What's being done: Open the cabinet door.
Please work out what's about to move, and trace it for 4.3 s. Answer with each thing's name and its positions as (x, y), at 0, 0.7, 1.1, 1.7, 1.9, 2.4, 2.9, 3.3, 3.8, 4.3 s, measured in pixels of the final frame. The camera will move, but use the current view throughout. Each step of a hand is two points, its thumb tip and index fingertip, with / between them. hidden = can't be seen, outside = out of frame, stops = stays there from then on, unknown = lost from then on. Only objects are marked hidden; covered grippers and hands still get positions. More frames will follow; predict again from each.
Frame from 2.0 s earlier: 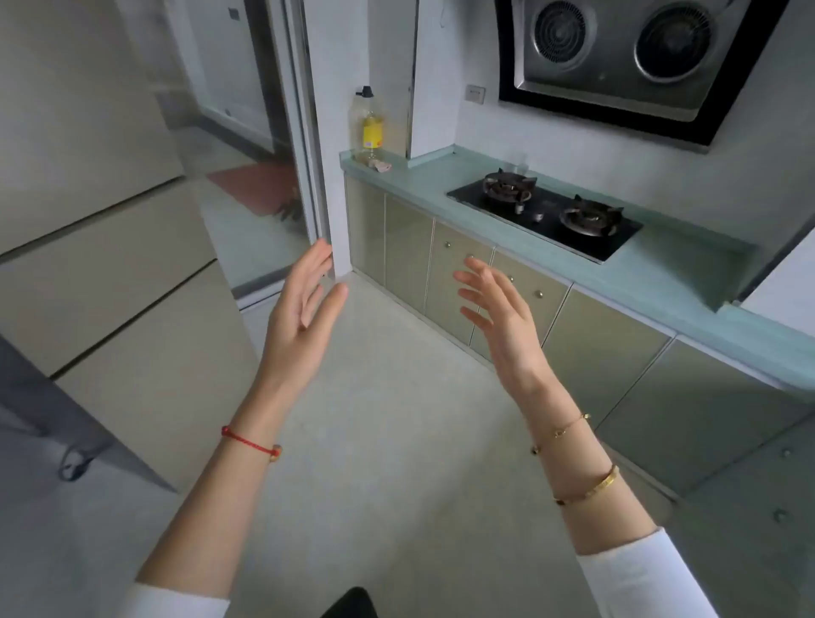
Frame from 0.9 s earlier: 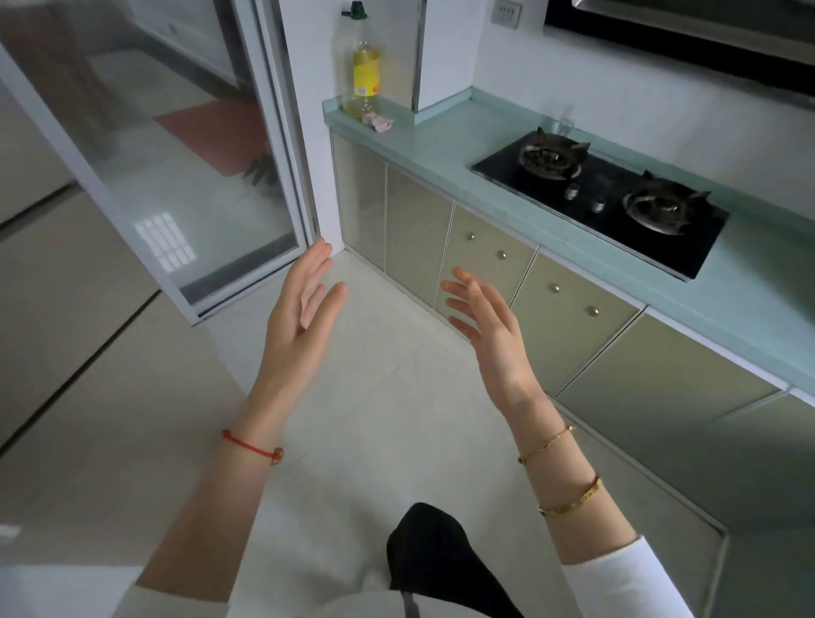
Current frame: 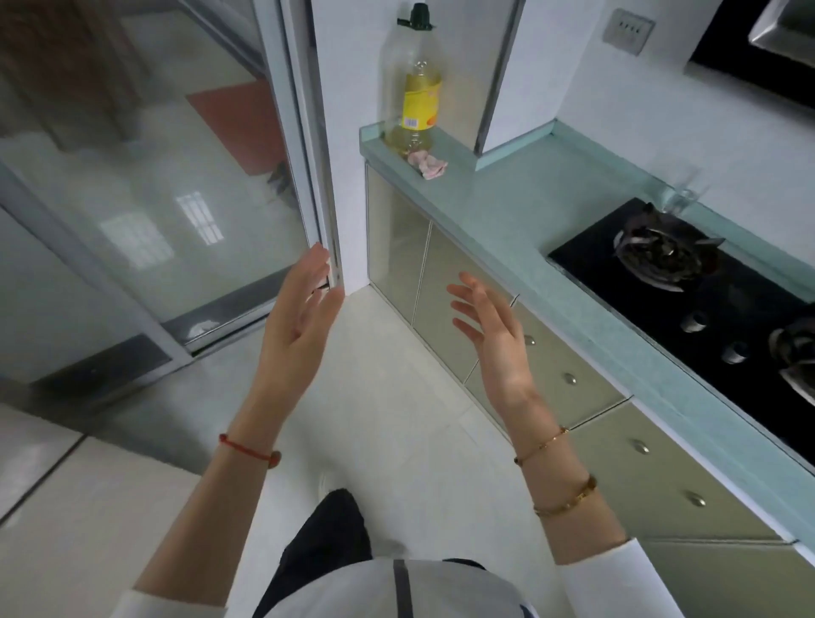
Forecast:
olive cabinet door with silver frame: (395, 242) (395, 242) (395, 242) (395, 242) (395, 242) (395, 242) (395, 242) (393, 240) (381, 247) (350, 244)
left hand: (335, 291)/(326, 248) (343, 142)/(347, 124) (369, 110)/(375, 102) (368, 106)/(380, 96) (365, 121)/(377, 112) (381, 190)/(390, 182) (407, 211)/(410, 202) (417, 209)/(423, 206) (391, 216)/(395, 214) (342, 243)/(343, 224)
right hand: (476, 290)/(459, 277) (417, 170)/(411, 166) (427, 151)/(424, 149) (414, 146)/(416, 145) (405, 159)/(409, 159) (413, 216)/(415, 208) (422, 230)/(428, 222) (423, 227)/(432, 220) (403, 226)/(405, 216) (347, 225)/(347, 219)

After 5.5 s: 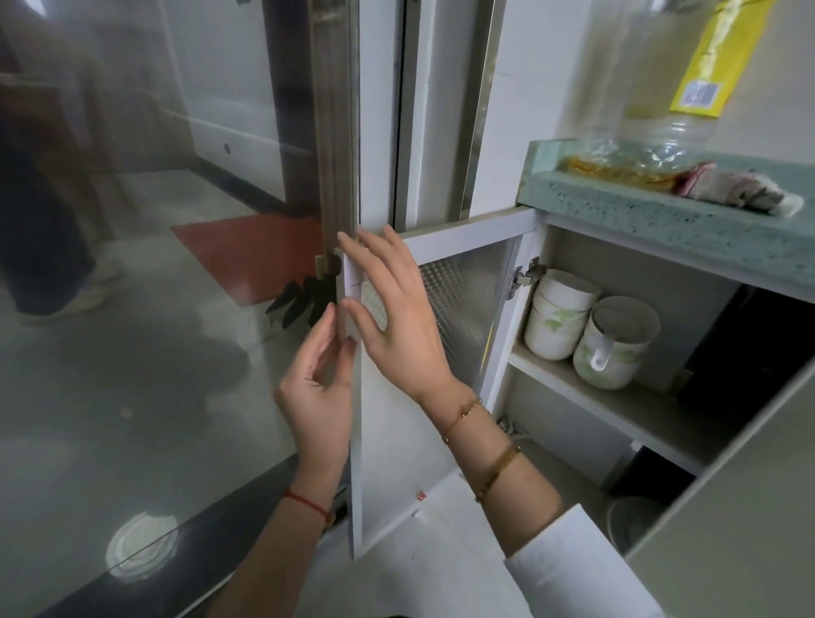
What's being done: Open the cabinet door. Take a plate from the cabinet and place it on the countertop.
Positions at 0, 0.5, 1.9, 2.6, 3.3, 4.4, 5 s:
olive cabinet door with silver frame: (436, 370) (345, 439) stops
olive cabinet door with silver frame: (745, 535) (745, 535) outside hidden hidden hidden outside
left hand: (355, 343)/(330, 309) (546, 392)/(553, 358) outside outside unknown
right hand: (351, 289)/(352, 239) (587, 358)/(593, 325) outside unknown

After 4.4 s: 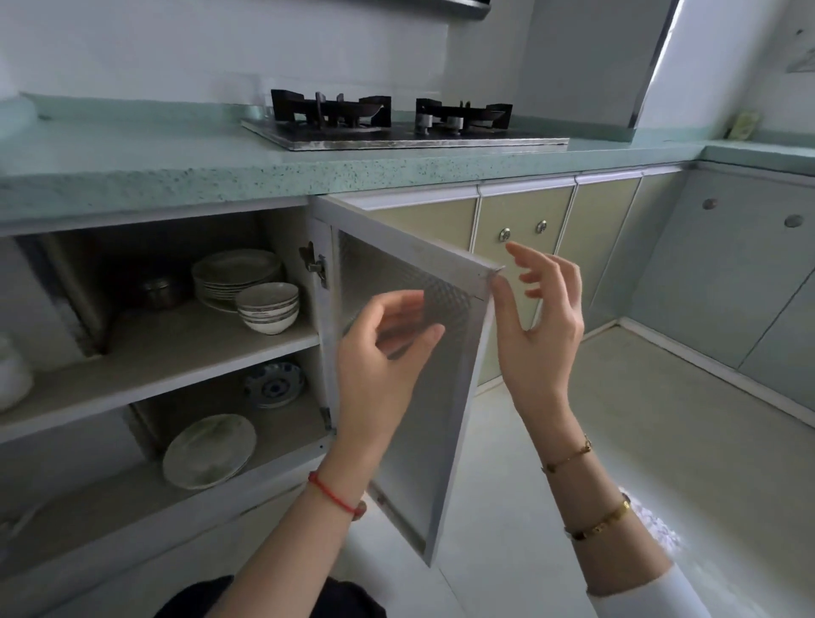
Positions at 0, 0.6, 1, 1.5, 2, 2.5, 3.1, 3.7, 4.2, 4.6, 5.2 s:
olive cabinet door with silver frame: (401, 376) (429, 434) stops
white plate with green leaf pattern: (209, 450) (209, 450) (209, 450) (207, 449) (211, 451) (208, 455) (205, 471) (175, 442) (118, 306) outside outside
left hand: (438, 329)/(420, 299) (151, 388)/(152, 367) (141, 448)/(133, 441) (172, 464)/(158, 459) (172, 470)/(174, 467) (165, 484)/(168, 471) (148, 504)/(150, 480) (76, 486)/(89, 443) outside outside unknown
right hand: (500, 276)/(510, 250) (278, 386)/(276, 365) (249, 417)/(251, 408) (248, 433)/(251, 433) (257, 439)/(253, 436) (250, 442)/(249, 434) (253, 454)/(254, 448) (247, 423)/(249, 402) (252, 300)/(250, 277) outside unknown

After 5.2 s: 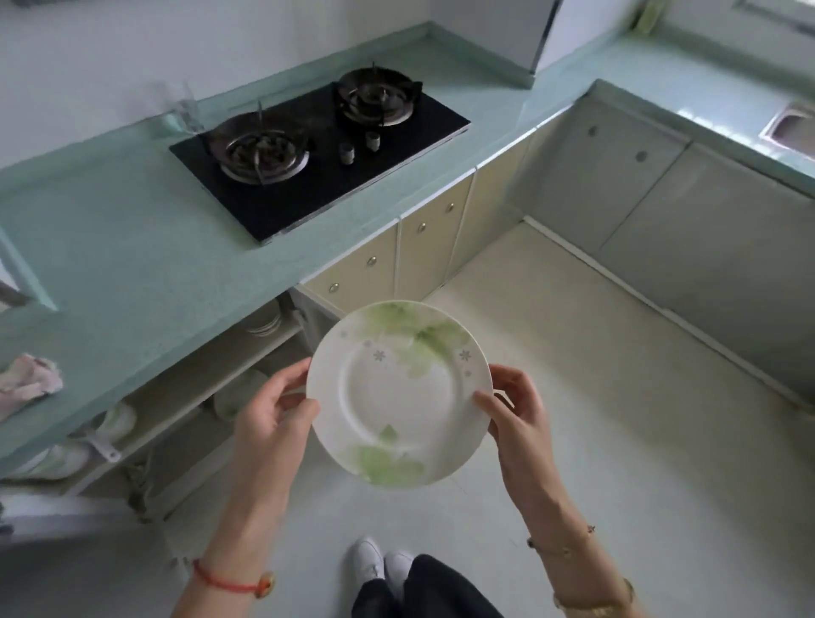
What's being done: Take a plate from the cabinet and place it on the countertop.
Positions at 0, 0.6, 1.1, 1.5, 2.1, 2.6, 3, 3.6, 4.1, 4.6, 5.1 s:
white plate with green leaf pattern: (399, 394) (547, 324) (682, 192) (694, 137) (698, 59) (705, 29) (707, 14) (686, 21) (664, 41) stops
left hand: (316, 406)/(322, 361) (478, 300)/(493, 270) (624, 171)/(647, 144) (640, 121)/(664, 96) (656, 48)/(675, 26) (670, 26)/(686, 1) (675, 12)/outside (662, 20)/(663, 10) (645, 40)/(643, 32) (641, 47)/(639, 38) (643, 39)/(637, 31)
right hand: (475, 396)/(478, 376) (612, 357)/(627, 339) (741, 219)/(747, 211) (743, 159)/(753, 151) (739, 74)/(744, 73) (738, 41)/(743, 38) (738, 23)/(742, 17) (711, 29)/(714, 26) (687, 48)/(689, 49) (683, 49)/(686, 53) (689, 40)/(693, 45)

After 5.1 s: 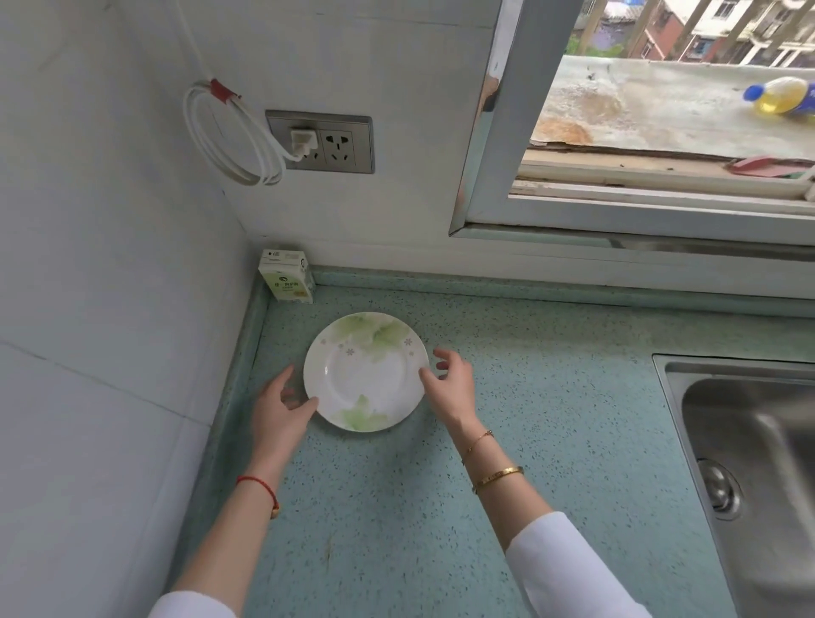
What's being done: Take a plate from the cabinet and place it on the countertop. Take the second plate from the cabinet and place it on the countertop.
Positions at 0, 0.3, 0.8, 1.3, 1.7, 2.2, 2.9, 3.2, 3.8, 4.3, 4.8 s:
left hand: (318, 398)/(290, 364) (309, 426)/(296, 394) outside unknown
right hand: (423, 369)/(434, 352) (438, 389)/(439, 370) (521, 592)/(496, 551) outside unknown

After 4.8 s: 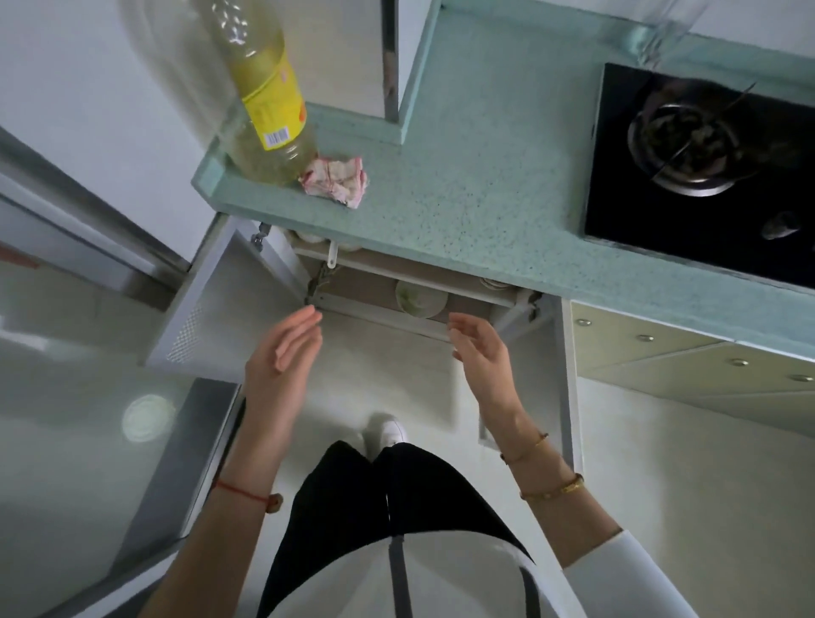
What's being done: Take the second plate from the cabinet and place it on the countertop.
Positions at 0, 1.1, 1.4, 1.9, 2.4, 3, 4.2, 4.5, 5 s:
white plate with green leaf pattern: (420, 297) (420, 297) (420, 296) (421, 296) (416, 311) (405, 338) (564, 480) outside outside
left hand: (321, 336)/(316, 309) (389, 302)/(387, 293) (400, 295)/(397, 285) (400, 297)/(401, 288) (392, 312)/(393, 303) (373, 337)/(375, 321) (500, 405)/(530, 367) (674, 549)/(731, 525) outside
right hand: (455, 331)/(451, 319) (439, 312)/(440, 307) (444, 306)/(445, 302) (443, 302)/(446, 297) (442, 317)/(447, 312) (436, 351)/(433, 345) (629, 580)/(661, 565) outside outside

